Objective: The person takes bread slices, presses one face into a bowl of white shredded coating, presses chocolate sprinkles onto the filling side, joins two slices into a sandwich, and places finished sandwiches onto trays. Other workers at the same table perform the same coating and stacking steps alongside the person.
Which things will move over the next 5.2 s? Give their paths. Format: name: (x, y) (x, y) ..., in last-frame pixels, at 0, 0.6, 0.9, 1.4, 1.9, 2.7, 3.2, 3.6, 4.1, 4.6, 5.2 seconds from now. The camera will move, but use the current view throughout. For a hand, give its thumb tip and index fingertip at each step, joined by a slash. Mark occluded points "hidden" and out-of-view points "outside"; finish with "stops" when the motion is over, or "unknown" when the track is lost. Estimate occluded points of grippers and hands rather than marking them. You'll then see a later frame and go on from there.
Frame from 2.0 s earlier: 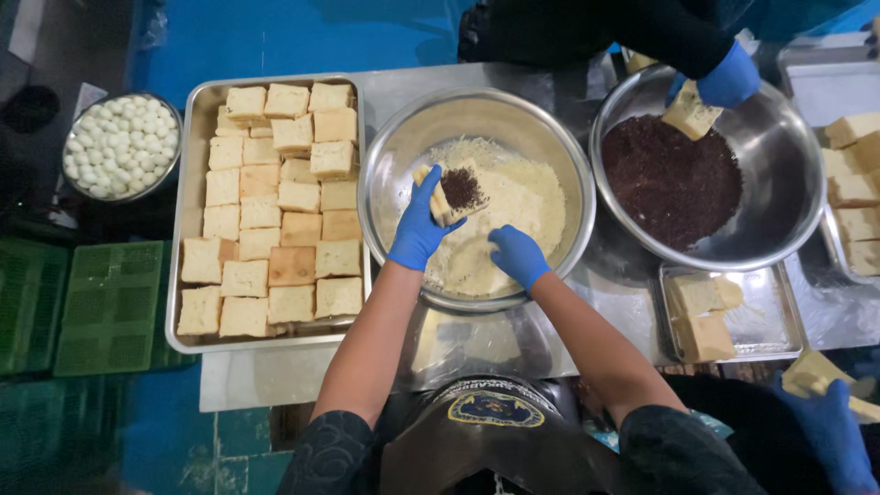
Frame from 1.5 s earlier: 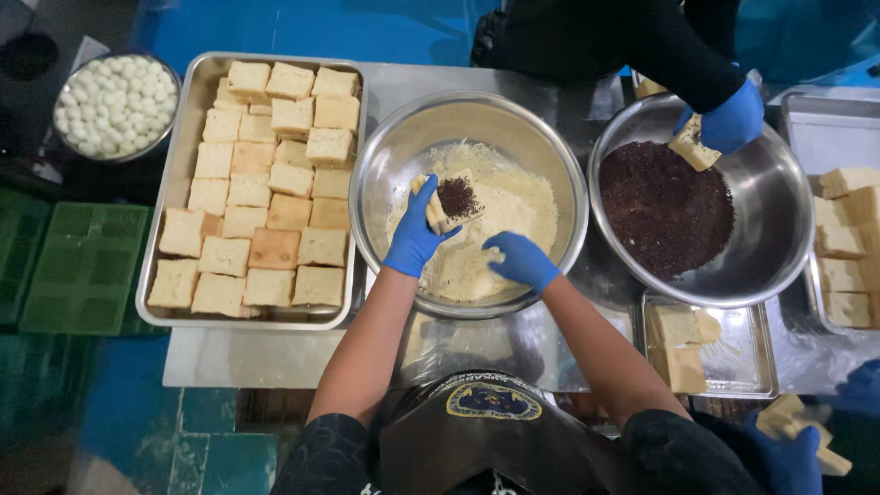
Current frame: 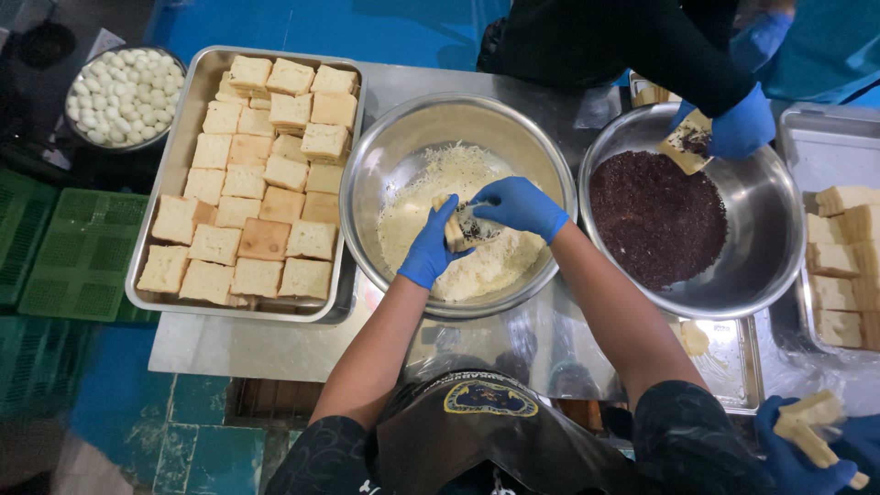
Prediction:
pale split bread sandwich: (465, 224) (467, 221) (464, 223) (473, 222) (454, 237) (232, 214) (109, 165) (124, 170) (105, 174) (105, 182) (276, 179)
left hand: (452, 201)/(452, 198) (453, 198)/(452, 194) (449, 194)/(451, 194) (454, 199)/(457, 196) (444, 209)/(438, 208) (290, 200)/(277, 194) (157, 295)/(158, 284) (149, 297)/(156, 284) (147, 283)/(154, 269) (146, 284)/(158, 271) (164, 295)/(174, 280)
right hand: (478, 214)/(475, 203) (485, 204)/(477, 196) (478, 215)/(469, 205) (488, 191)/(482, 181) (487, 224)/(474, 216) (316, 205)/(312, 179) (220, 172)/(218, 157) (233, 179)/(228, 164) (219, 181)/(212, 167) (212, 193)/(215, 182) (201, 190)/(202, 166)

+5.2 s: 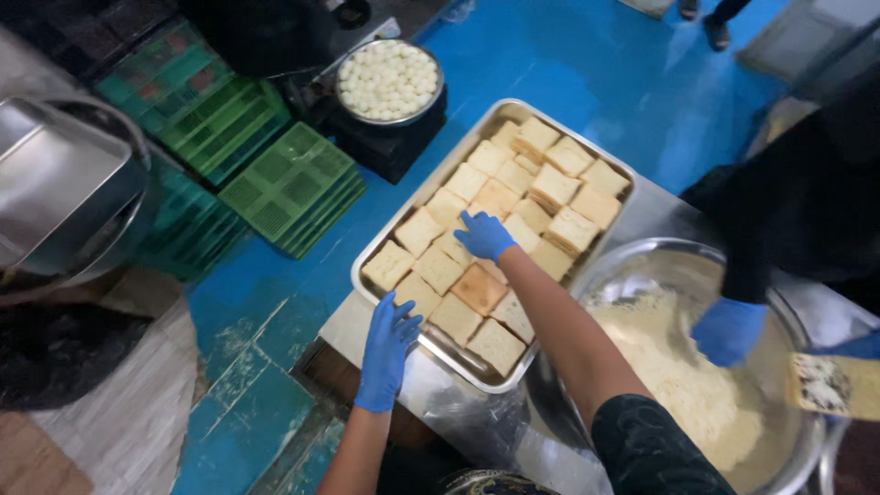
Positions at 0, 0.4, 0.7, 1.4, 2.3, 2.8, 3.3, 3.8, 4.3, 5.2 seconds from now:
pale split bread sandwich: hidden hidden outside outside outside outside (786, 484) outside outside (849, 484)
left hand: (388, 311)/(394, 296) (473, 306)/(488, 294) (625, 368)/(641, 361) outside outside (753, 471)/(764, 455) (777, 465)/(778, 457) (865, 484)/(848, 459) outside/(856, 466) (869, 471)/(835, 453)
right hand: (451, 231)/(458, 208) (621, 376)/(622, 358) outside outside outside outside/(829, 492) outside/(749, 492) outside outside outside

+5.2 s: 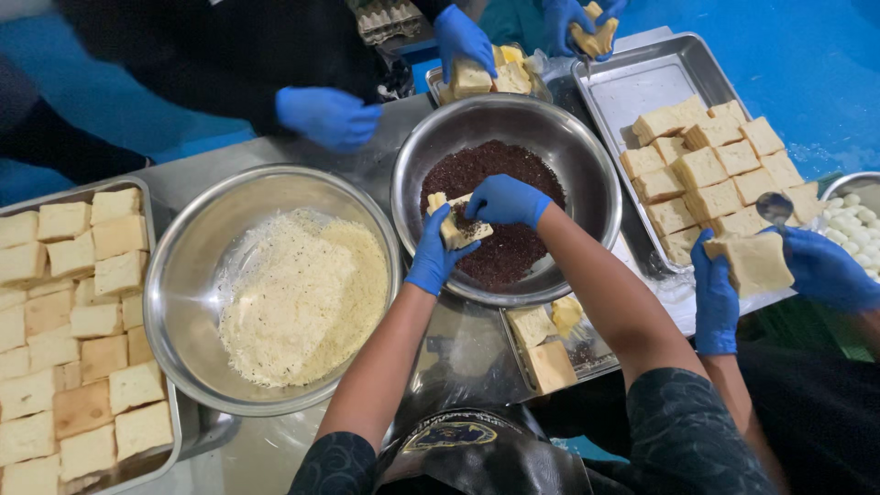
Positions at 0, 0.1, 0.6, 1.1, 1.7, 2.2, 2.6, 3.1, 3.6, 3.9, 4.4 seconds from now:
pale split bread sandwich: (459, 220) (461, 221) (451, 220) (461, 225) (423, 243) (296, 266) (272, 291) (290, 298) stops
left hand: (446, 206)/(449, 206) (448, 206)/(450, 203) (433, 207)/(432, 201) (447, 209)/(448, 204) (423, 247)/(410, 219) (267, 257)/(279, 239) (254, 286)/(261, 267) (273, 287)/(282, 272) stops
right hand: (474, 215)/(466, 216) (476, 215)/(469, 211) (493, 275)/(484, 258) (490, 223)/(486, 217) (516, 226)/(514, 200) (345, 310)/(332, 286) (341, 293)/(332, 284) (304, 271)/(296, 258) (296, 280)/(287, 275) stops

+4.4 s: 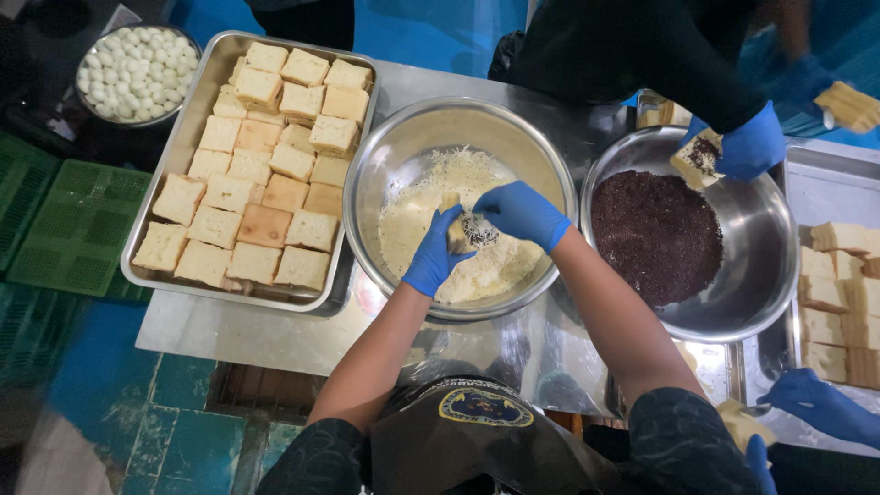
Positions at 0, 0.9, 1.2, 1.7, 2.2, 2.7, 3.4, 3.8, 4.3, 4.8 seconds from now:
pale split bread sandwich: (470, 230) (448, 229) (348, 197) (271, 182) (271, 186) (311, 186) stops
golden-crusted split bread sandwich: (652, 398) (652, 398) (652, 398) (652, 398) (652, 398) (652, 398) (627, 399) (636, 378) (624, 317) (591, 280)
left hand: (455, 211)/(456, 204) (445, 208)/(423, 202) (326, 221)/(320, 209) (155, 333)/(161, 316) (190, 305)/(196, 286) (347, 243)/(364, 227) (558, 320)/(570, 316) (612, 370)/(607, 342) (606, 317)/(595, 277) (570, 276)/(570, 245)
right hand: (485, 215)/(477, 210) (465, 236)/(471, 210) (375, 191)/(367, 168) (290, 177)/(283, 168) (284, 181)/(279, 164) (508, 306)/(514, 293) (601, 406)/(658, 401) (601, 387)/(671, 380) (596, 366)/(655, 335) (637, 283)/(647, 266)

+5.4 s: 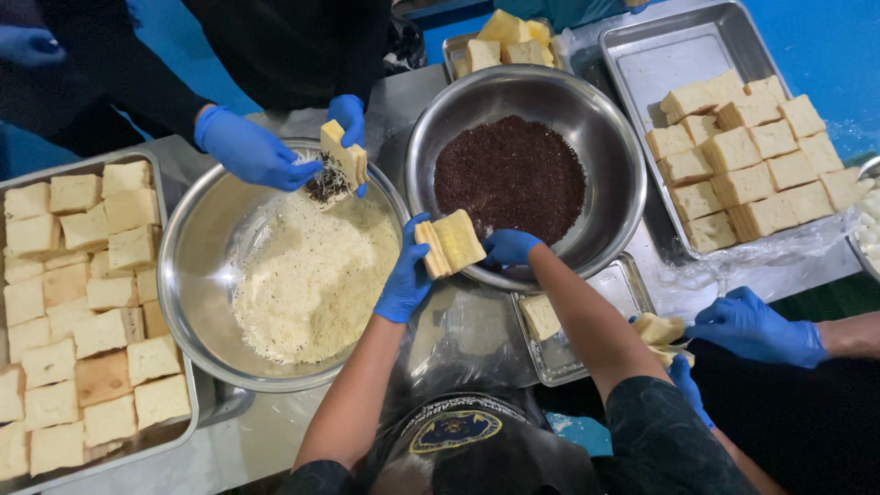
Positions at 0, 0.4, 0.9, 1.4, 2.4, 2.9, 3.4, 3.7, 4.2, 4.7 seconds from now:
golden-crusted split bread sandwich: (448, 243) (473, 222) (480, 221) (478, 225) (475, 228) (484, 224) (481, 219) (440, 237) (271, 286) (256, 310)
left hand: (424, 246)/(426, 216) (453, 217)/(449, 194) (459, 209)/(457, 191) (456, 211)/(456, 189) (446, 220)/(457, 193) (459, 209)/(464, 187) (457, 197)/(465, 187) (411, 222)/(421, 206) (256, 277)/(253, 253) (254, 295)/(252, 268)
right hand: (479, 265)/(478, 262) (513, 203)/(504, 202) (499, 194)/(491, 193) (486, 206)/(471, 206) (509, 221)/(504, 217) (496, 208)/(485, 202) (498, 205)/(486, 200) (523, 197)/(510, 170) (372, 320)/(351, 307) (378, 303)/(363, 302)

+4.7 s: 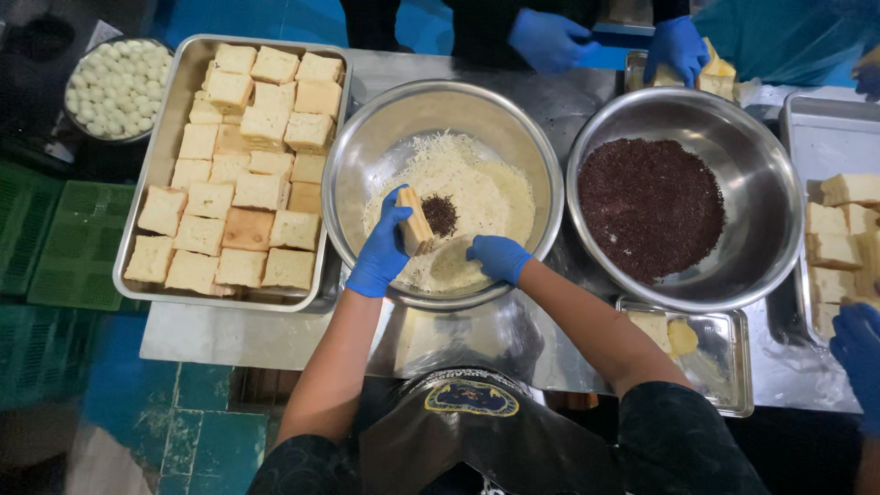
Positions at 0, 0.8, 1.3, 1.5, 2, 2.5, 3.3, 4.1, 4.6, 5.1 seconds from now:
golden-crusted split bread sandwich: (425, 220) (452, 230) (454, 229) (452, 228) (451, 226) (446, 223) (304, 168) (313, 190) (298, 191) (298, 191)
left hand: (405, 210)/(405, 187) (432, 217)/(438, 194) (434, 216)/(440, 193) (432, 215)/(438, 191) (431, 214)/(437, 191) (456, 220)/(419, 197) (171, 312)/(164, 321) (178, 298)/(182, 298) (126, 265)/(127, 258) (468, 238)/(467, 216)
right hand: (482, 265)/(467, 259) (470, 217)/(462, 207) (473, 205)/(464, 198) (477, 218)/(463, 216) (467, 207)/(454, 205) (450, 240)/(458, 201) (296, 167)/(286, 151) (305, 193)/(309, 190) (385, 221)/(384, 197) (604, 374)/(667, 371)

